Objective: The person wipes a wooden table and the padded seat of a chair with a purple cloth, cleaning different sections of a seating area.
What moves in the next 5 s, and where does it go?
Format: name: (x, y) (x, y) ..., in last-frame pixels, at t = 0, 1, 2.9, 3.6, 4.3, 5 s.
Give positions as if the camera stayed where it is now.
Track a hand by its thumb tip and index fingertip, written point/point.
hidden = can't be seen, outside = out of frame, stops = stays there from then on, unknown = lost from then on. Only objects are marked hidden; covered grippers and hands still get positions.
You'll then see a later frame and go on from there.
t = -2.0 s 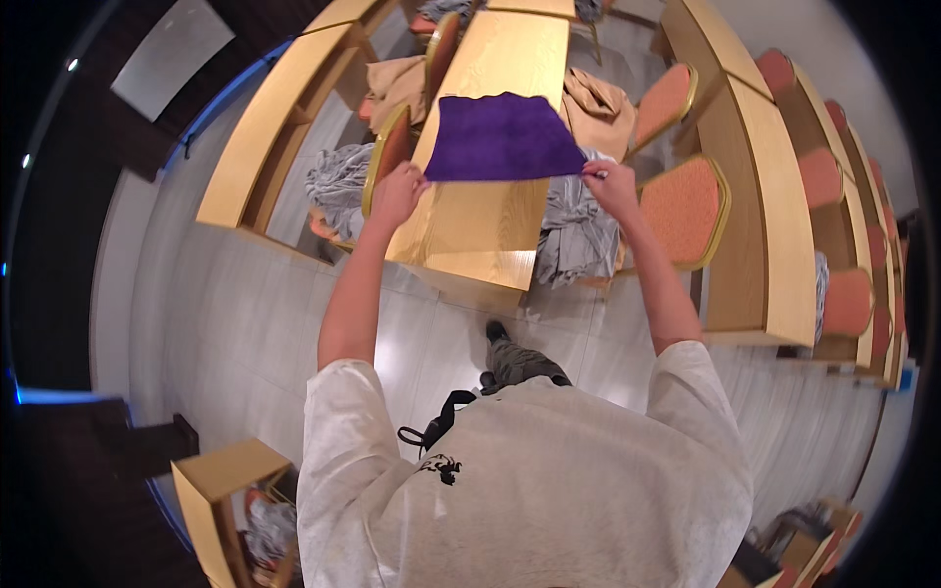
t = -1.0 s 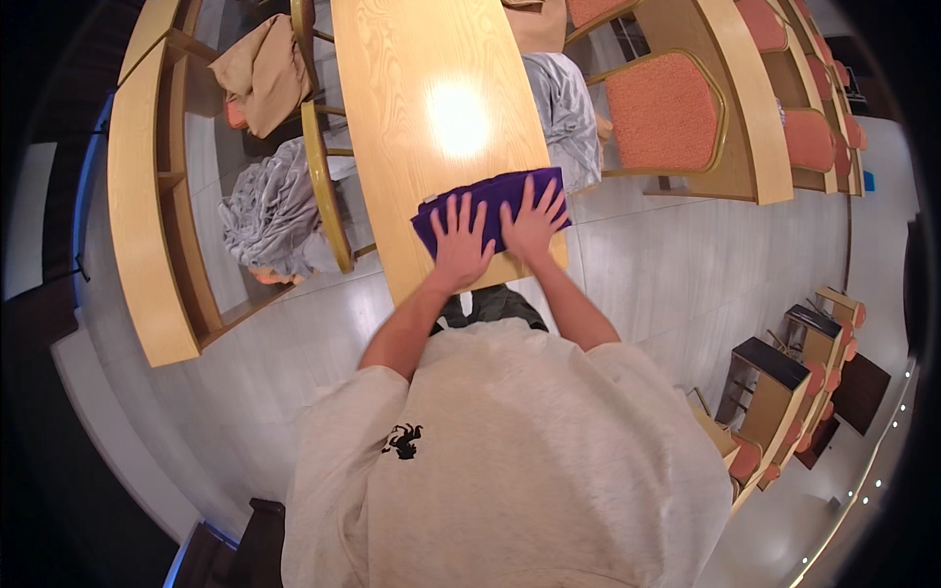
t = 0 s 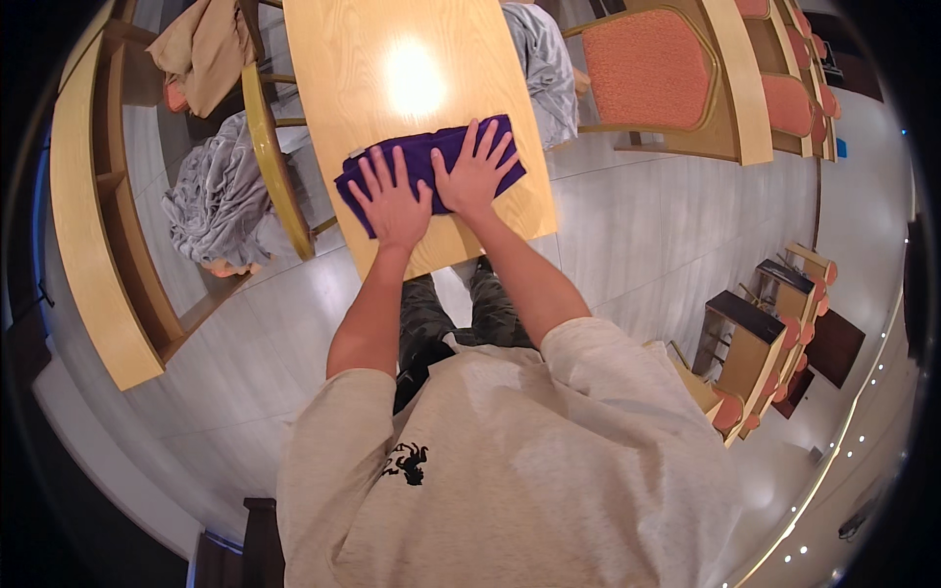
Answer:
purple cloth: (429, 169) (453, 117) outside (443, 97) (335, 86) hidden
left hand: (420, 183)/(392, 149) (461, 119)/(408, 106) outside (465, 111)/(419, 136) (342, 115)/(301, 149) outside
right hand: (436, 153)/(480, 121) (484, 97)/(498, 96) outside (443, 95)/(411, 67) (338, 80)/(311, 54) outside

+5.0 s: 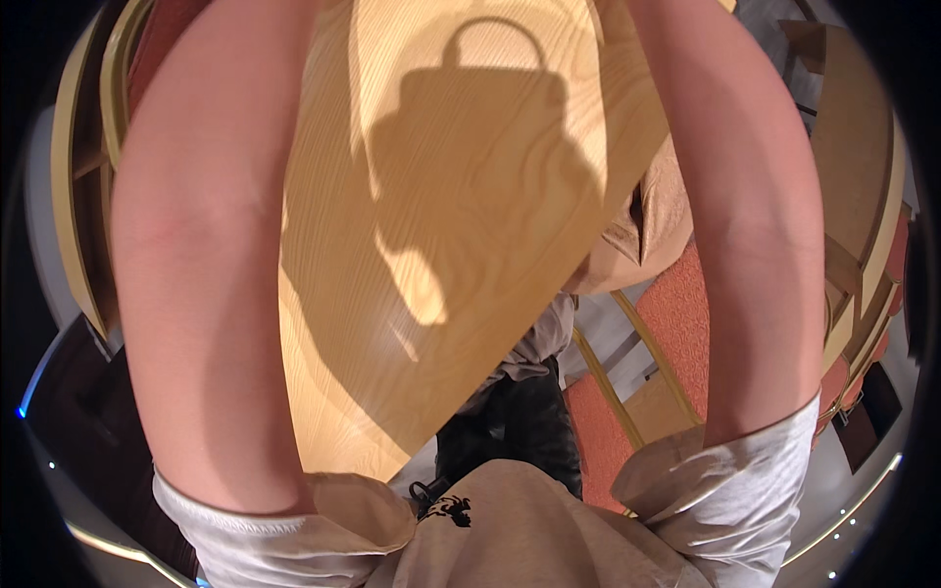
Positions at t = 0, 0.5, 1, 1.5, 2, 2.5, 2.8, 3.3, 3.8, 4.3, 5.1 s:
purple cloth: hidden hidden (473, 250) (341, 442) (382, 365) (496, 14) outside outside (455, 286) (342, 441) (309, 194)

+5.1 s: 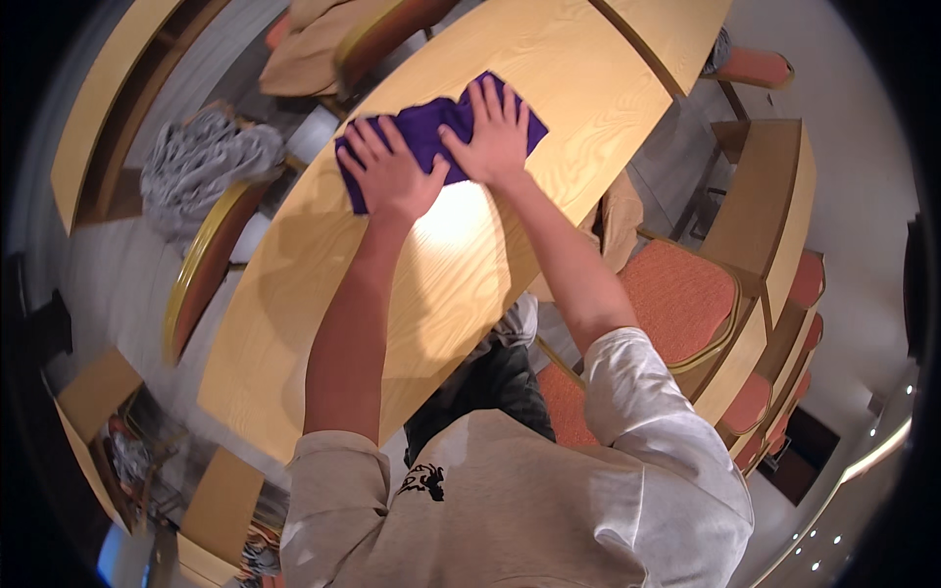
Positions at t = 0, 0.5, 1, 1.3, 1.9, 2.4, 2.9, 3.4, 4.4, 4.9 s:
purple cloth: (434, 135) (543, 40) (553, 63) (558, 79) (364, 370) (338, 418) (331, 407) (313, 412) (376, 240) (403, 219)
left hand: (435, 157)/(379, 119) (542, 28)/outside (545, 14)/outside (555, 92)/(534, 47) (370, 387)/(319, 367) (340, 427)/(297, 405) (313, 399)/(273, 384) (287, 396)/(238, 381) (378, 202)/(340, 147) (417, 157)/(385, 103)
right hand: (442, 133)/(476, 85) (558, 16)/(585, 4) (561, 11)/(588, 5) (562, 84)/(594, 67) (368, 374)/(392, 326) (338, 428)/(349, 393) (341, 412)/(386, 393) (317, 428)/(367, 425) (380, 238)/(453, 248) (424, 195)/(485, 193)

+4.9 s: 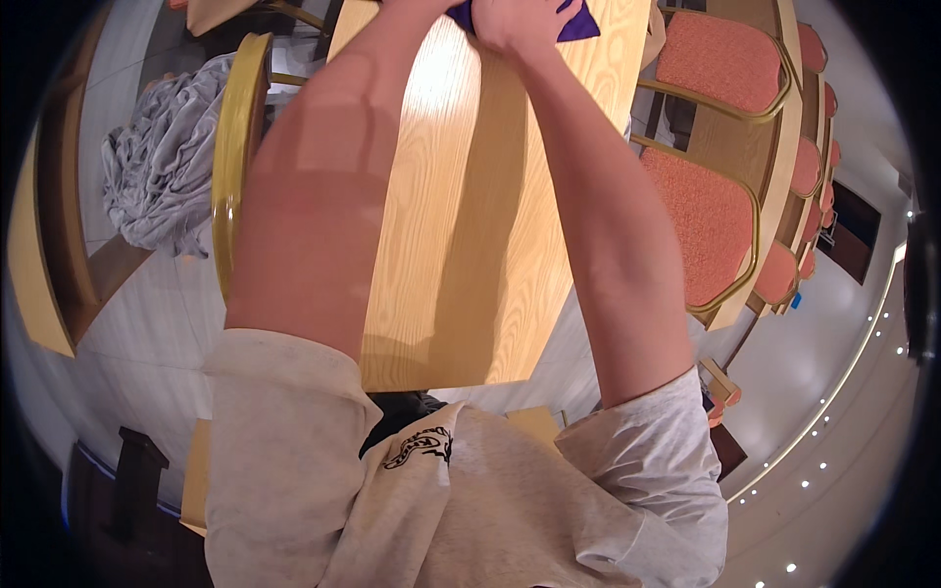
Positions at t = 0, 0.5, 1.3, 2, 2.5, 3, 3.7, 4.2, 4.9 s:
purple cloth: (468, 13) (469, 259) (582, 310) (706, 247) (702, 221) (675, 166) (620, 134) (591, 126) (672, 138)
left hand: outside (446, 226)/(420, 186) (560, 300)/(579, 287) (672, 258)/(671, 229) (623, 225)/(605, 224) (600, 242)/(594, 243) (686, 300)/(674, 307) (693, 310)/(682, 306) (663, 301)/(649, 304)
right hand: outside (469, 262)/(533, 231) (591, 318)/(605, 307) (732, 230)/(759, 222) (718, 183)/(728, 160) (671, 138)/(668, 131) (610, 128)/(601, 102) (576, 123)/(565, 104) (668, 135)/(661, 143)

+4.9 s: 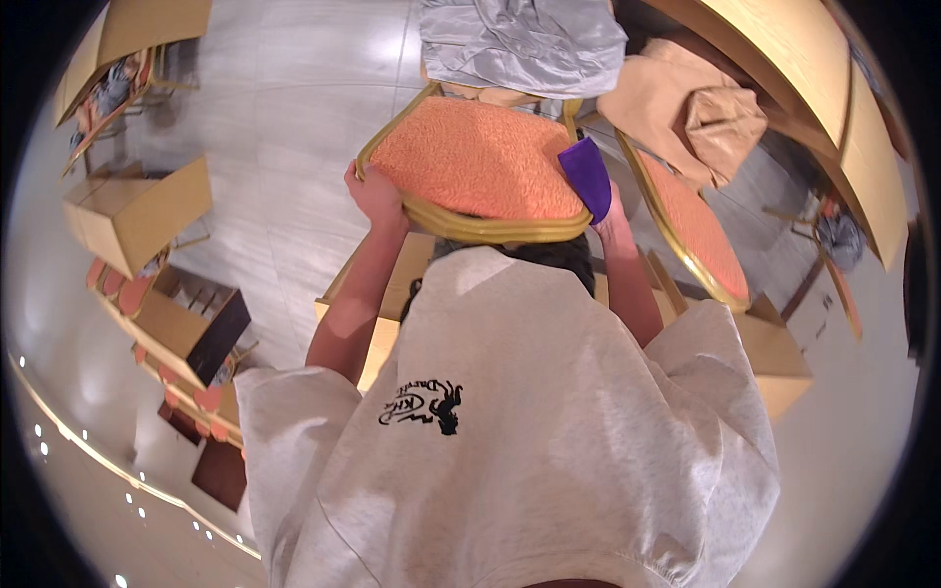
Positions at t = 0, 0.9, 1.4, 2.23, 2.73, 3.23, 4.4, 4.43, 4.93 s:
purple cloth: (585, 176) (511, 201) (488, 207) (429, 154) (427, 172) (417, 160) (463, 157) (464, 155) (443, 134)
left hand: (368, 163)/(361, 156) (471, 226)/(491, 189) (457, 229)/(465, 181) (392, 160)/(400, 136) (410, 132)/(427, 139) (391, 132)/(403, 125) (458, 107)/(450, 108) (459, 105)/(450, 106) (448, 92)/(451, 98)
right hand: (588, 167)/(575, 162) (511, 233)/(574, 209) (505, 235)/(489, 188) (394, 171)/(402, 132) (400, 193)/(400, 156) (393, 178)/(402, 146) (483, 199)/(518, 176) (487, 200)/(524, 178) (479, 187)/(497, 168)

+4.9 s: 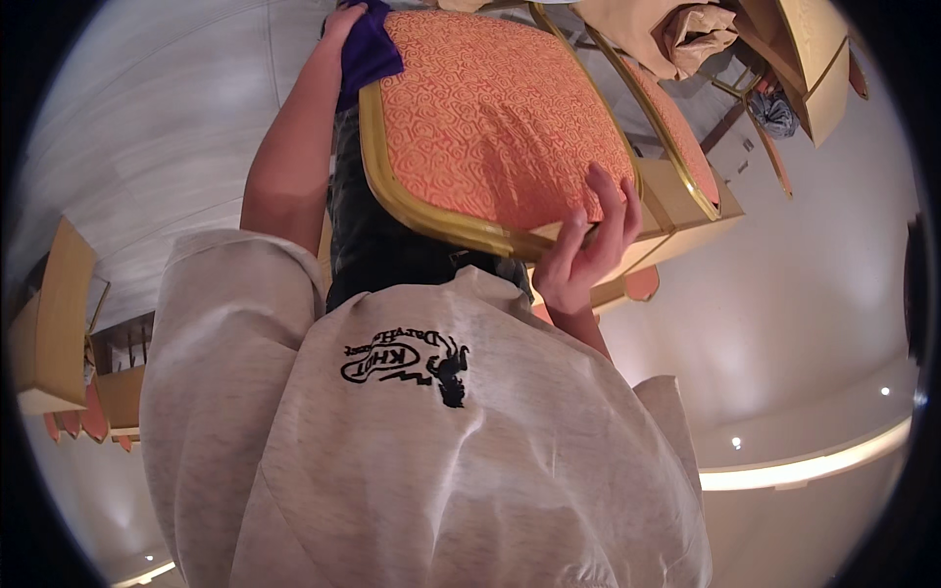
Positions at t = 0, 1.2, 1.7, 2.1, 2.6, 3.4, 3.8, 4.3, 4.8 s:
purple cloth: (368, 51) (559, 98) (506, 126) (409, 19) (521, 67) (561, 13) (510, 23) outside outside
left hand: outside/(367, 3) (573, 112)/(564, 57) (508, 69)/(511, 39) (359, 52)/(372, 1) (543, 97)/(535, 66) (583, 52)/(590, 16) (531, 48)/outside outside (494, 0)/outside
right hand: (573, 206)/(591, 178) (479, 135)/(528, 82) (524, 177)/(536, 154) (548, 148)/(595, 90) (579, 145)/(592, 103) (651, 219)/(658, 203) (667, 220)/(669, 212) (649, 234)/(653, 224) (679, 219)/(677, 215)

